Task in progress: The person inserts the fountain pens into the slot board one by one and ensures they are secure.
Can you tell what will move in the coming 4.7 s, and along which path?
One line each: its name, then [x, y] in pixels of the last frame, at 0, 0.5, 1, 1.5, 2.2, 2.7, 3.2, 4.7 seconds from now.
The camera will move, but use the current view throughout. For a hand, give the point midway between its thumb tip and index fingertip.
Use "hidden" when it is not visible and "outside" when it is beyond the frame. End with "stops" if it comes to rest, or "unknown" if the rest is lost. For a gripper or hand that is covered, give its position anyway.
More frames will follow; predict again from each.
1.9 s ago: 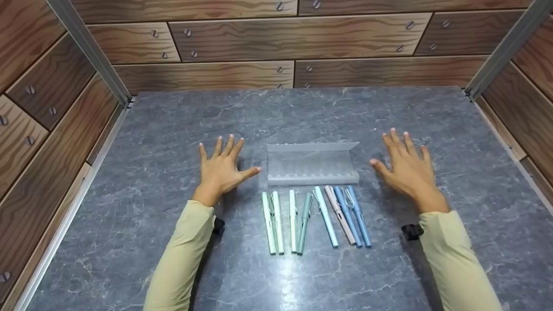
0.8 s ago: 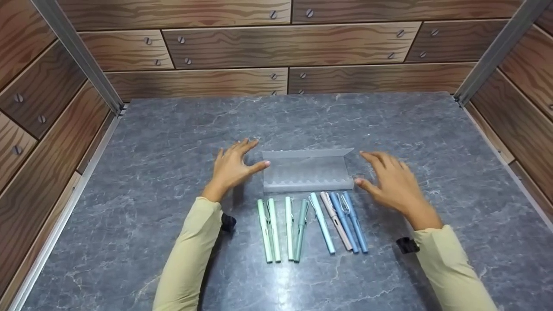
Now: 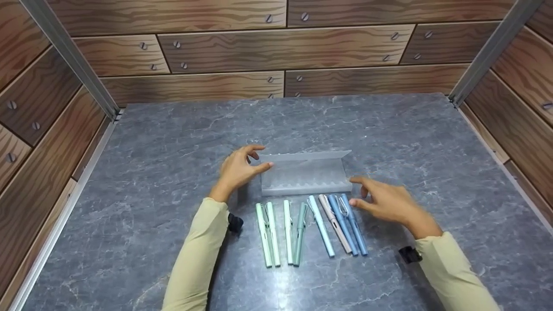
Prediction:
blue fountain pen: [355, 225] [355, 225] [355, 225] [357, 225] [361, 223] [365, 208] [365, 195] [352, 159]
right hand: [355, 194] [352, 208] [349, 209] [349, 208] [353, 206] [362, 191] [367, 180] [361, 151]

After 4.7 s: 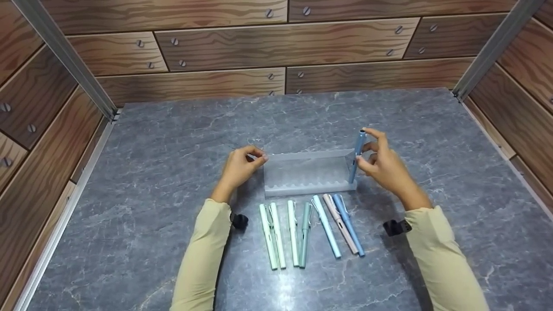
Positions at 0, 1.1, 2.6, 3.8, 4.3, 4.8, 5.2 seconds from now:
right hand: [366, 149] [360, 151] [360, 151] [353, 187] [350, 201] [346, 206] [348, 207]

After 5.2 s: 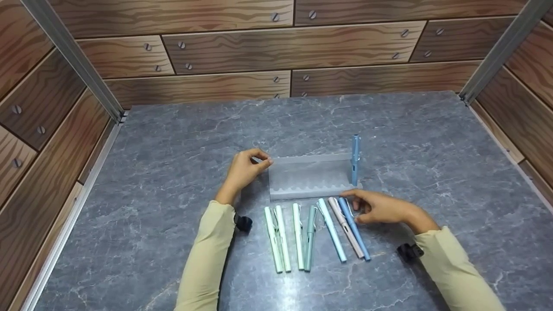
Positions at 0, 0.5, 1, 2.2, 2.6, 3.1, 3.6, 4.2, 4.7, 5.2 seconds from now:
blue fountain pen: [354, 229] [354, 229] [355, 229] [358, 216] [360, 211] [360, 205] [361, 193] [359, 181] [357, 172] [355, 166]
right hand: [354, 211] [354, 212] [358, 212] [364, 199] [368, 194] [370, 189] [370, 180] [369, 169] [370, 162] [367, 157]

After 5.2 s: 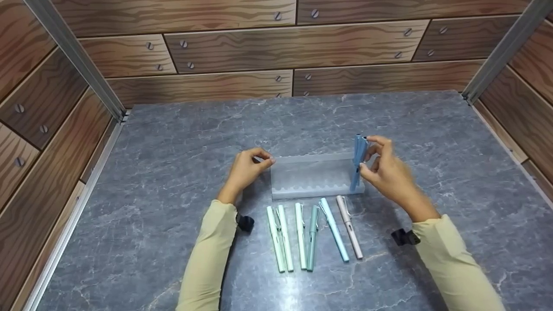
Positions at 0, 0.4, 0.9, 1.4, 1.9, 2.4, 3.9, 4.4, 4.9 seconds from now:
right hand: [370, 156] [367, 154] [362, 154] [361, 155] [359, 157] [357, 155] [356, 152] [355, 164] [351, 178]

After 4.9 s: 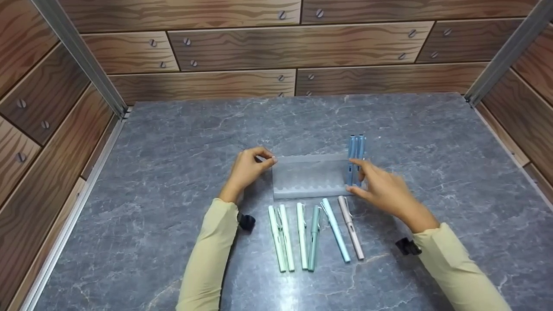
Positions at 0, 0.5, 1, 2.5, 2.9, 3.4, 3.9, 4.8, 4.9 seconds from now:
pale pink fountain pen: [351, 227] [351, 227] [351, 227] [351, 227] [350, 229] [352, 229] [356, 226] [355, 206] [354, 204]
right hand: [353, 178] [351, 192] [351, 204] [348, 208] [345, 209] [346, 210] [349, 206] [352, 186] [351, 185]

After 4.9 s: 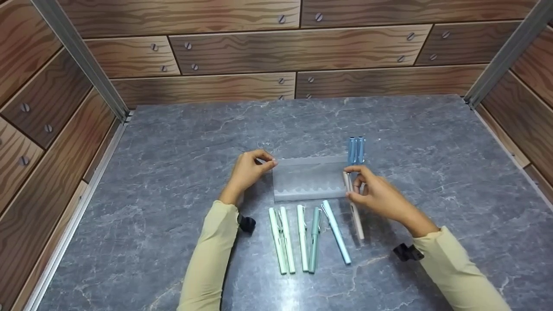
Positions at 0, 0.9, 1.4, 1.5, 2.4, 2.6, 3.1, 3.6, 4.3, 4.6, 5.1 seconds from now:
pale pink fountain pen: [354, 206] [347, 189] [346, 181] [346, 179] [345, 169] stops
right hand: [351, 187] [349, 170] [350, 163] [350, 162] [351, 156] stops

